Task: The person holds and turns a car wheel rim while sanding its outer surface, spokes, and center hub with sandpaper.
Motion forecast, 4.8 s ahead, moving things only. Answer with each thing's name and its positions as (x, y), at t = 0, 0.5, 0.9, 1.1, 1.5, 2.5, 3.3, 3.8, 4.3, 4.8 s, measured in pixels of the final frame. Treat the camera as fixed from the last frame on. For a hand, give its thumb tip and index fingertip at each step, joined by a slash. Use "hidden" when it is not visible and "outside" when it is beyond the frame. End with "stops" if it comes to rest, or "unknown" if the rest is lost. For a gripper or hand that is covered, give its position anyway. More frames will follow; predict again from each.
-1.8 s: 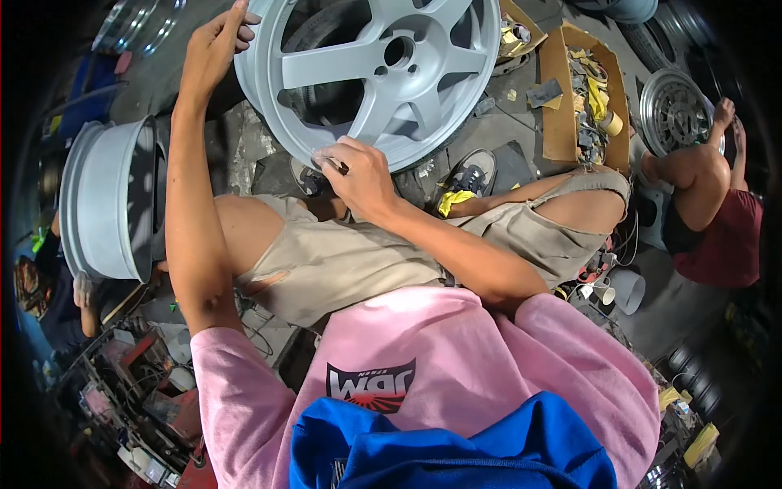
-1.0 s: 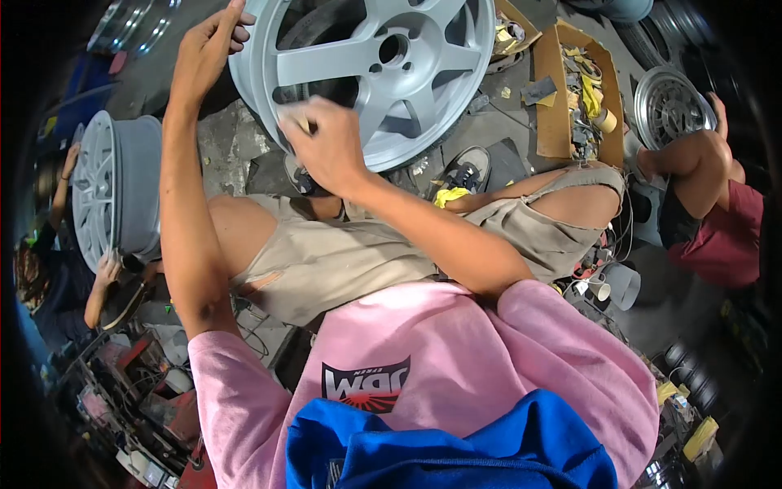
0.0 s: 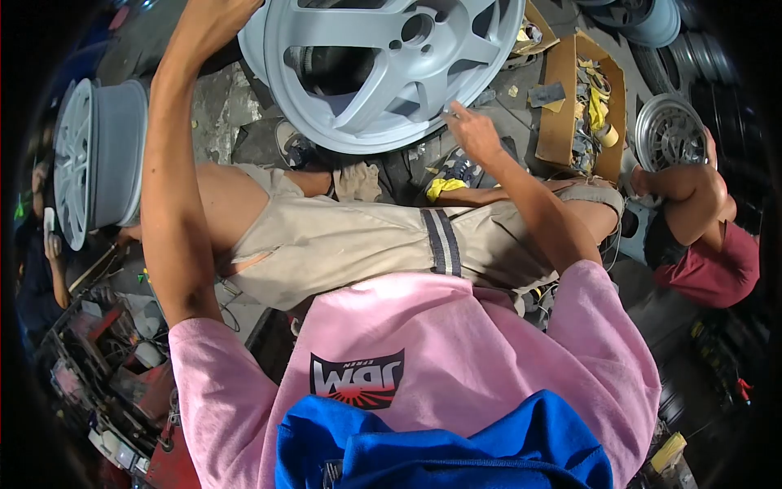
light grey six-spoke wheel rim: (391, 43) (388, 43) (386, 44) (386, 44) (387, 43) (375, 43) (390, 39) (396, 36) (395, 43) (393, 48)
small folded piece of sandpaper: (448, 112) (431, 123) (434, 123) (454, 112) (446, 120) (401, 140) (447, 114) (422, 114) (433, 132) (423, 133)
left hand: outside outside outside outside outside outside (282, 51)/(259, 59) (300, 32)/(274, 32) outside outside
right hand: (455, 129)/(445, 119) (433, 136)/(426, 128) (446, 133)/(436, 122) (455, 127)/(446, 116) (449, 132)/(440, 118) (403, 145)/(397, 137) (448, 110)/(452, 104) (425, 105)/(422, 112) (434, 135)/(430, 129) (436, 143)/(422, 131)

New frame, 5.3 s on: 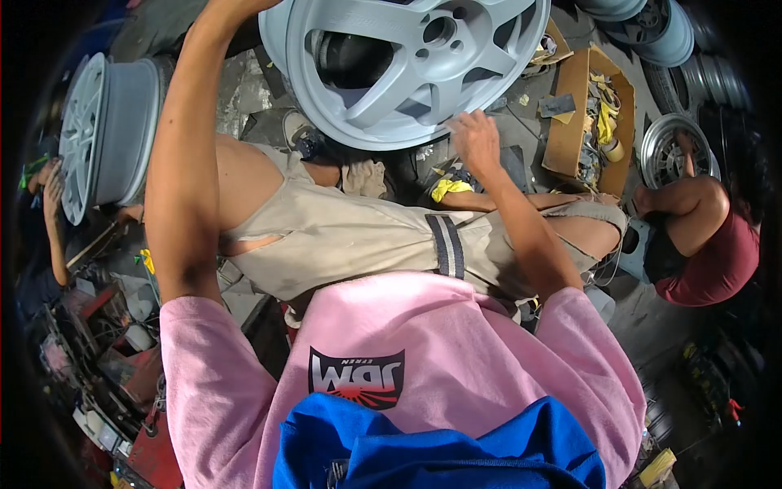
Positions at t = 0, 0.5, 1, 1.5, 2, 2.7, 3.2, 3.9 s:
light grey six-spoke wheel rim: (413, 42) (404, 32) (402, 29) stops
small folded piece of sandpaper: (451, 125) (464, 113) (421, 125) (397, 125) (370, 126) (384, 124) (354, 120) (341, 114)
right hand: (453, 134)/(446, 123) (466, 124)/(461, 113) (424, 139)/(416, 128) unknown

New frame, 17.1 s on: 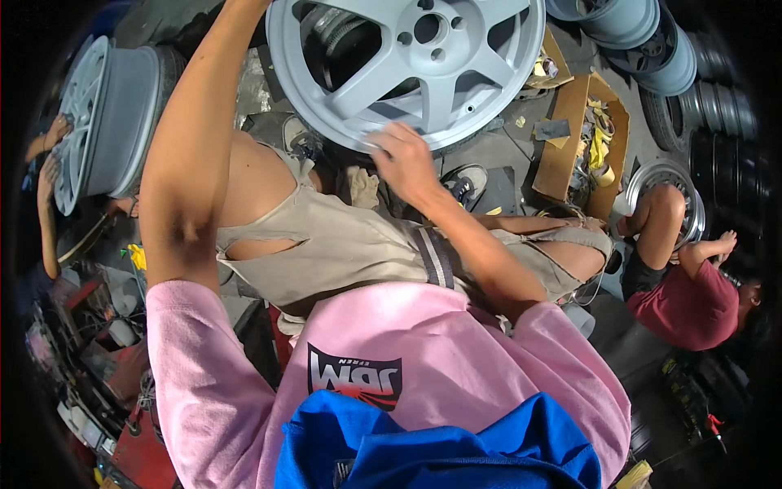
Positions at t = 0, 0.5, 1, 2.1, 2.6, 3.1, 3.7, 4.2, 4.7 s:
light grey six-spoke wheel rim: hidden hidden (411, 45) (414, 30) (418, 20) (415, 16) stops
small folded piece of sandpaper: hidden hidden (322, 124) (511, 109) outside outside outside outside outside

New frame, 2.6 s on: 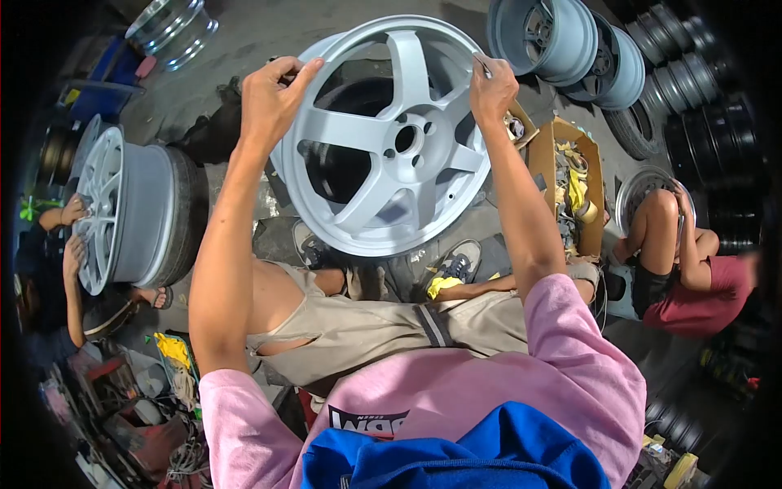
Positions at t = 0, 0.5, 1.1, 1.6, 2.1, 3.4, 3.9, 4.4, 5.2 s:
light grey six-spoke wheel rim: (389, 137) (385, 138) (383, 137) (383, 136) (386, 135) (381, 153) (379, 152) (385, 135) (378, 124)
small folded piece of sandpaper: (483, 64) (334, 70) (316, 64) (314, 56) (326, 45) (314, 149) (291, 222) (473, 202) (481, 164)
left hand: (319, 62)/(304, 73) (313, 63)/(302, 76) (304, 66)/(298, 77) (305, 76)/(301, 74) (304, 75)/(297, 75) (293, 102)/(281, 121) (295, 103)/(281, 128) (291, 99)/(265, 104) (275, 133)/(261, 149)
right hand: (479, 61)/(479, 53) (351, 78)/(335, 68) (332, 76)/(312, 62) (339, 57)/(316, 40) (344, 58)/(327, 44) (315, 144)/(309, 147) (300, 234)/(292, 225) (474, 204)/(472, 199) (487, 155)/(477, 159)

